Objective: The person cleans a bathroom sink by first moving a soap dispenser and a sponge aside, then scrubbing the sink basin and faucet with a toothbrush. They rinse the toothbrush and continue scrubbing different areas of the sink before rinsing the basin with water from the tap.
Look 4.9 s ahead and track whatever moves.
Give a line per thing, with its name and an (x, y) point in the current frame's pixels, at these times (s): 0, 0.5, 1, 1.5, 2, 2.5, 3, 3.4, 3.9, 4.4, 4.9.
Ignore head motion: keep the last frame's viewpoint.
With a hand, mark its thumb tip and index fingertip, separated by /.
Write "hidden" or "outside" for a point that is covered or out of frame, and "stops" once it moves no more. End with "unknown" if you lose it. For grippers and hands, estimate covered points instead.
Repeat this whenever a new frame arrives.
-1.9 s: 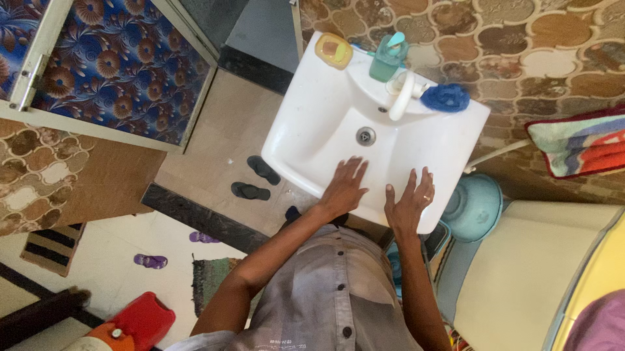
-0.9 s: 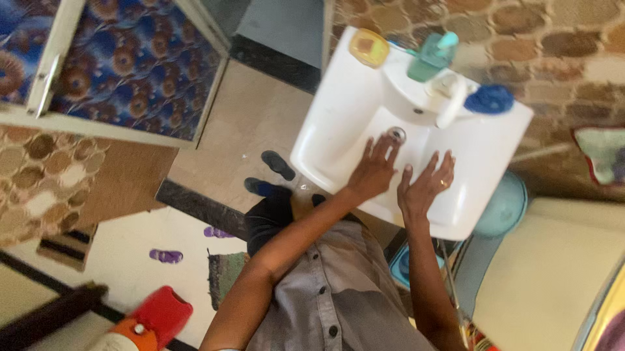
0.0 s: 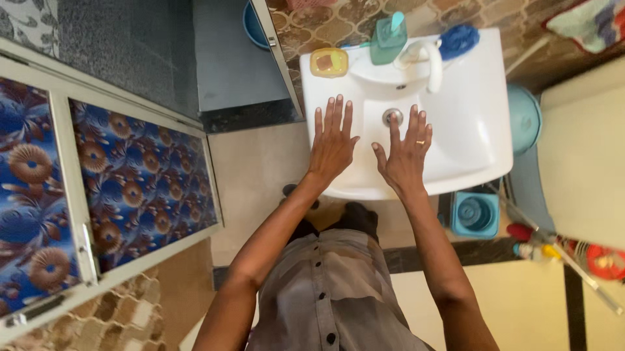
yellow soap dish: (329, 62) (329, 62) (329, 62) (329, 62) (329, 62) (329, 62) (329, 62) (329, 62) (315, 48) (316, 58) (353, 110)
left hand: (358, 139)/(347, 103) (345, 155)/(341, 118) (360, 146)/(352, 109) (373, 125)/(352, 100) (325, 112)/(359, 107) (347, 156)/(342, 136) (323, 117)/(315, 103) (298, 66)/(284, 68) (296, 68)/(295, 77) (297, 74)/(293, 74) (330, 122)/(327, 115)
right hand: (374, 145)/(393, 114) (358, 163)/(382, 139) (374, 148)/(397, 122) (423, 124)/(398, 111) (428, 131)/(412, 127) (368, 153)/(383, 128) (354, 131)/(362, 112) (327, 86)/(333, 67) (336, 80)/(339, 62) (342, 82)/(350, 65) (368, 123)/(364, 114)

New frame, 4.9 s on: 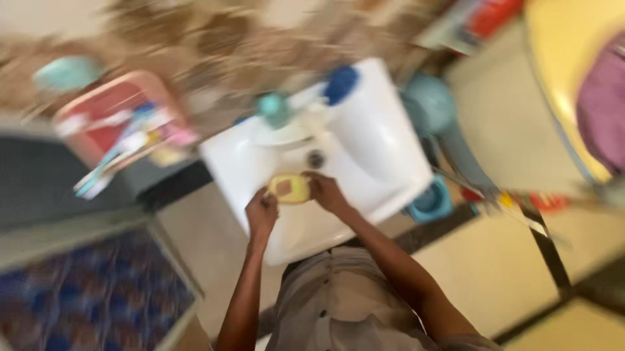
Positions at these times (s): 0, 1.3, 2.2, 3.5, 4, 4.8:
yellow soap dish: (289, 188) (610, 37) outside stops
blue mesh scrubber sponge: (341, 85) (341, 85) (341, 85) (409, 90) (567, 70) outside
left hand: (275, 197)/(269, 187) (504, 143)/(497, 137) (550, 148)/(538, 150) (411, 146)/(396, 131) (553, 81)/(541, 79) (472, 153)/(461, 151)
right hand: (310, 183)/(304, 174) (611, 48)/(615, 51) (614, 27)/(618, 30) (417, 101)/(423, 85) (565, 93)/(584, 71) outside

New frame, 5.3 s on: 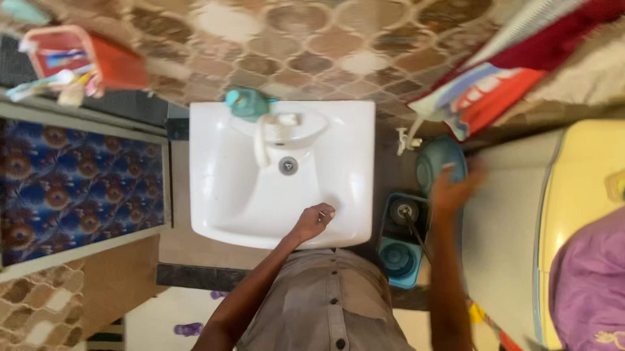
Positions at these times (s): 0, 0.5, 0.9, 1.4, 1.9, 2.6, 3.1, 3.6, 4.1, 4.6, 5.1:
white tap handle: (291, 120) (291, 120) (291, 120) (284, 123) (305, 129) (266, 124) (230, 129) (230, 129) (230, 129) (275, 128) (295, 128)
left hand: (331, 215)/(331, 212) (249, 190)/(251, 191) (233, 166)/(232, 162) (281, 131)/(276, 126) (312, 134)/(314, 130) (299, 126)/(302, 126) (265, 220)/(268, 219) (247, 222)/(248, 222) (248, 222)/(249, 222) (300, 124)/(300, 115) (312, 134)/(314, 128)
right hand: (455, 165)/(465, 163) (294, 162)/(292, 163) (300, 137)/(304, 132) (294, 138)/(296, 130) (282, 151)/(270, 150) (337, 127)/(339, 137) (271, 67)/(270, 77) (273, 129)/(280, 155) (281, 197)/(279, 198) (290, 150)/(279, 153) (265, 151)/(260, 157)

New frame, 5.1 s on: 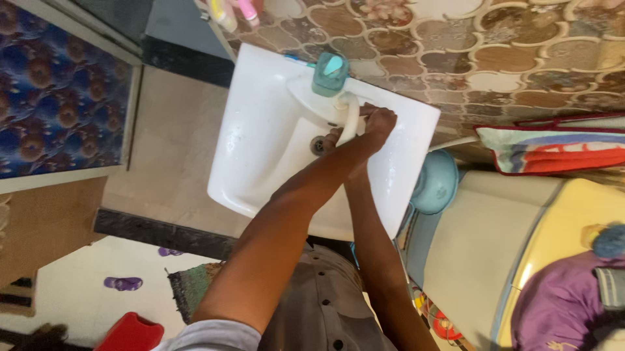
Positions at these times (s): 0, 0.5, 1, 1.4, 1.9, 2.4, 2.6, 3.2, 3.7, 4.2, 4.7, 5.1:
green pump soap dispenser: (330, 74) (330, 74) (330, 74) (330, 74) (330, 74) (330, 74) (330, 74) (327, 85) (291, 174) (297, 141) (304, 126) (302, 123)
left hand: (375, 120)/(377, 114) (380, 107)/(383, 104) (279, 79)/(286, 86) (275, 57)/(282, 60) (245, 186)/(257, 181) (302, 215)/(305, 191) (318, 149)/(307, 125) (343, 104)/(317, 74) (280, 182)/(293, 143) (284, 148)/(295, 141) (291, 130)/(302, 130) (289, 128)/(302, 126)
right hand: (351, 130)/(342, 135) (340, 139)/(330, 139) (275, 85)/(272, 94) (271, 72)/(273, 67) (272, 191)/(271, 191) (350, 227)/(367, 214) (348, 225)/(358, 213) (361, 214)/(364, 203) (300, 204)/(335, 151) (289, 134)/(322, 99) (293, 116)/(323, 86) (293, 113)/(319, 83)

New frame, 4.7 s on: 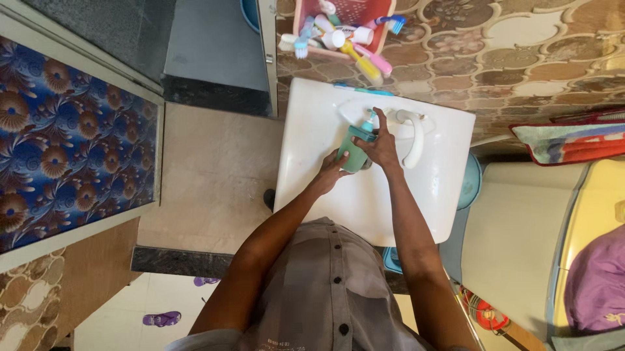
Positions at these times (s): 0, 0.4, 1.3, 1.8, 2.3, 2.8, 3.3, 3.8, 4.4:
green pump soap dispenser: (356, 146) (356, 143) (347, 135) (326, 136) (318, 144) (317, 190) (318, 210) (324, 216) (357, 247)
left hand: (346, 152)/(352, 149) (346, 151)/(351, 146) (339, 144)/(342, 139) (319, 145)/(323, 139) (312, 157)/(317, 149) (312, 202)/(315, 191) (314, 219)/(315, 208) (322, 227)/(323, 217) (360, 261)/(349, 240)
right hand: (352, 140)/(376, 108) (351, 137)/(371, 105) (344, 128)/(365, 94) (320, 129)/(335, 91) (313, 139)/(322, 101) (310, 192)/(317, 151) (309, 212)/(317, 173) (315, 220)/(315, 182) (355, 260)/(350, 220)

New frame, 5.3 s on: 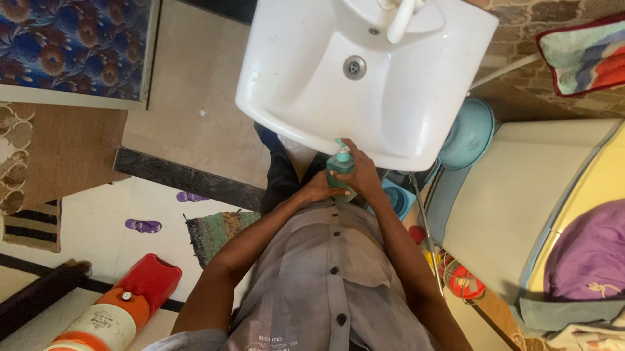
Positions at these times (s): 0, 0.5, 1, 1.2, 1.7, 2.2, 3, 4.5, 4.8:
green pump soap dispenser: (341, 174) (383, 188) (405, 186) (413, 174) (436, 147) (470, 99) (445, 56) outside outside
left hand: (348, 194)/(342, 170) (375, 209)/(381, 177) (396, 209)/(393, 179) (405, 198)/(399, 167) (415, 175)/(407, 146) (395, 158)/(394, 139) (352, 132)/(352, 122) (424, 165)/(425, 159) (431, 166)/(432, 158)
right hand: (331, 175)/(342, 139) (368, 190)/(411, 162) (399, 178)/(441, 158) (406, 167)/(446, 143) (426, 138)/(474, 109) (465, 89)/(523, 62) (435, 46)/(481, 5) outside outside

